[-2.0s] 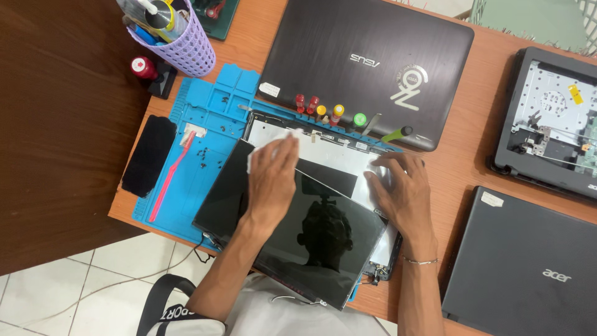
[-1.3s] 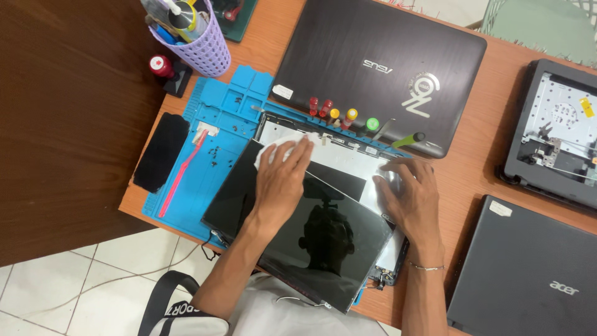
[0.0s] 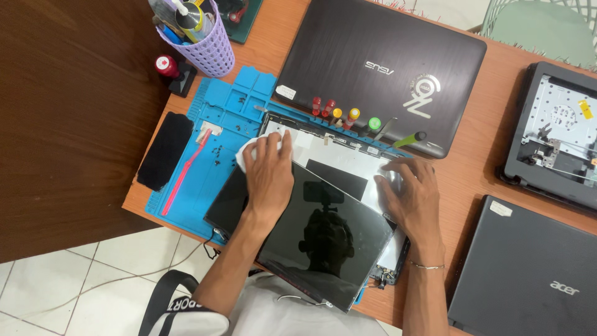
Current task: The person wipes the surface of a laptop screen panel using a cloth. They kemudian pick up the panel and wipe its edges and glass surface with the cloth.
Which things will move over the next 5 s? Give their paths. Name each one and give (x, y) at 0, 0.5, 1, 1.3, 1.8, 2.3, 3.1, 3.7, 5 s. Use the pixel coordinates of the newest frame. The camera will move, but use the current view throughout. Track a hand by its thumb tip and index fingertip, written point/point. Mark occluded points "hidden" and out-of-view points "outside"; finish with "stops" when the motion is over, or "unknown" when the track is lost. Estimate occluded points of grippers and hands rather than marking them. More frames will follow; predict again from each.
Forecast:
white wiping cloth: (252, 147) (271, 129) (272, 127) (267, 131) (271, 129) (248, 138) (297, 147) (328, 143) (380, 159)
left hand: (283, 158)/(286, 133) (276, 135)/(277, 123) (278, 133)/(280, 119) (271, 141)/(274, 127) (272, 133)/(273, 122) (284, 142)/(289, 129) (332, 163)/(344, 153) (348, 176)/(367, 163) (395, 197)/(417, 189)
right hand: (378, 178)/(385, 170) (379, 178)/(386, 171) (378, 178)/(386, 170) (379, 178)/(387, 170) (380, 178)/(387, 170) (380, 178)/(389, 170) (389, 181)/(393, 169) (425, 184)/(428, 170) (426, 189)/(425, 181)

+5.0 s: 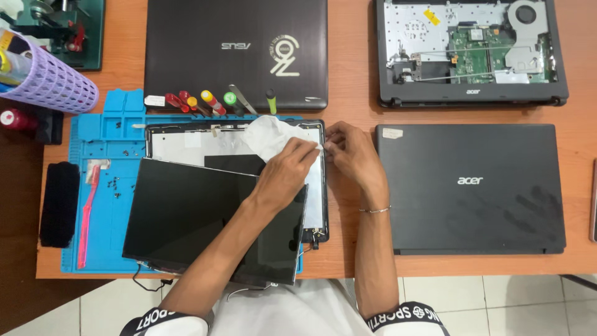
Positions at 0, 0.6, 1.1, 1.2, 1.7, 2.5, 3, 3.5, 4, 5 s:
white wiping cloth: (271, 135) (266, 140) (283, 163) (282, 163) (287, 182) (277, 177) (278, 184) (283, 189) (270, 162) (252, 133)
left hand: (302, 163)/(316, 147) (304, 170)/(320, 149) (313, 199)/(321, 191) (314, 205)/(321, 199) (315, 235)/(325, 225) (311, 214)/(318, 207) (309, 233)/(312, 227) (320, 236)/(323, 229) (309, 179)/(323, 176) (285, 147)/(300, 138)

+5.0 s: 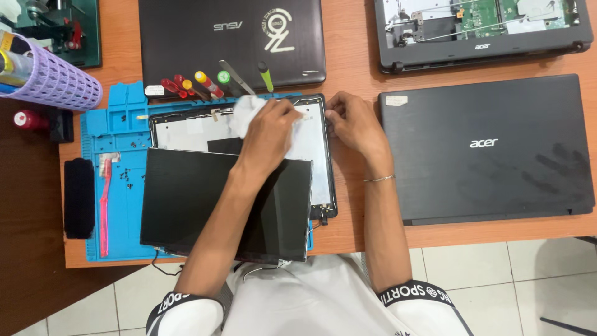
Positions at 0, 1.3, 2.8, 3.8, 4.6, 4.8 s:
white wiping cloth: (250, 113) (301, 142) (287, 166) (276, 139) (248, 130) (255, 133)
left hand: (285, 126)/(300, 115) (320, 185)/(329, 183) (317, 201)/(334, 200) (301, 169)/(316, 171) (267, 154)/(281, 154) (281, 160)/(295, 165)

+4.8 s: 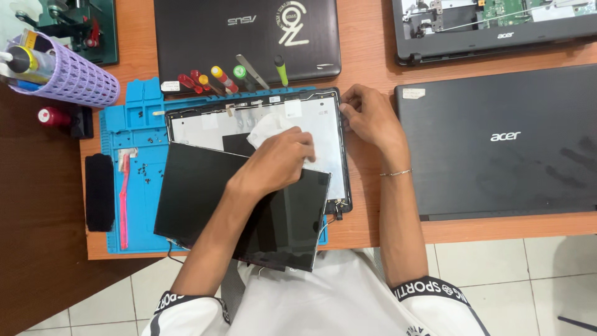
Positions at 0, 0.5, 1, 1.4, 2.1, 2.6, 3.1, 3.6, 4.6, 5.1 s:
white wiping cloth: (270, 128) (267, 131) (275, 135) (263, 118) (277, 126) (288, 100) (288, 104) (195, 122) (231, 113) (161, 135)
left hand: (295, 156)/(308, 160) (307, 153)/(319, 155) (312, 160)/(323, 159) (294, 128)/(308, 119) (301, 159)/(323, 154) (304, 126)/(323, 108) (306, 131)/(323, 108) (228, 150)/(244, 122) (257, 145)/(273, 117) (187, 144)/(190, 126)

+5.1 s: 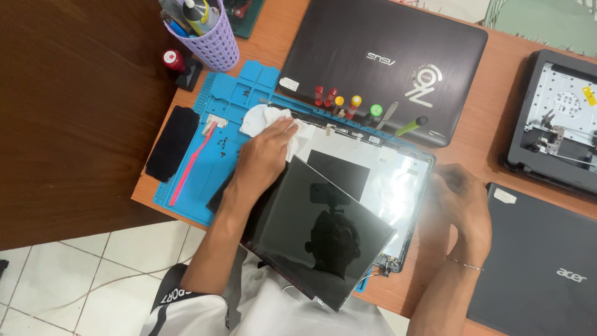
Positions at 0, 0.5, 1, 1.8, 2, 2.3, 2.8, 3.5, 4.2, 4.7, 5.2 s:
white wiping cloth: (266, 120) (254, 123) (220, 168) (273, 200) (244, 185) (233, 178) (223, 162) (253, 175) (265, 155) (260, 161) (258, 177)
black glossy laptop screen panel: (301, 222) (301, 222) (298, 217) (289, 211) (293, 210) stops
left hand: (283, 139)/(294, 126) (253, 124)/(259, 114) (218, 171)/(221, 162) (281, 224)/(295, 216) (257, 197)/(265, 187) (246, 186)/(253, 176) (240, 177)/(247, 157) (255, 180)/(261, 167) (268, 156)/(272, 148) (270, 170)/(281, 157) (259, 181)/(260, 179)
right hand: (436, 179)/(436, 172) (402, 206)/(413, 202) (383, 251)/(392, 237) (380, 226)/(386, 211) (381, 225)/(382, 215) (381, 224)/(382, 211) (381, 224)/(384, 211) (382, 223)/(386, 213) stops

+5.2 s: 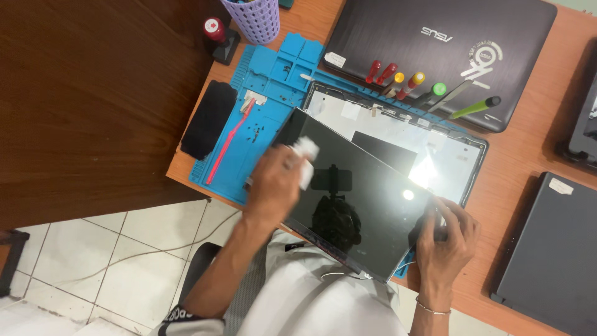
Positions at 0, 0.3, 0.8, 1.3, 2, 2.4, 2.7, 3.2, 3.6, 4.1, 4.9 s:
white wiping cloth: (301, 158) (304, 135) (280, 135) (272, 142) (260, 158) (307, 181) (260, 153) (288, 166) (299, 182) (261, 153) (299, 130)
left hand: (302, 162)/(303, 161) (304, 144)/(310, 128) (280, 150)/(282, 128) (272, 156)/(276, 134) (261, 174)/(263, 154) (304, 194)/(312, 179) (264, 165)/(266, 153) (285, 173)/(293, 160) (294, 193)/(299, 183) (263, 167)/(263, 152) (295, 142)/(300, 128)

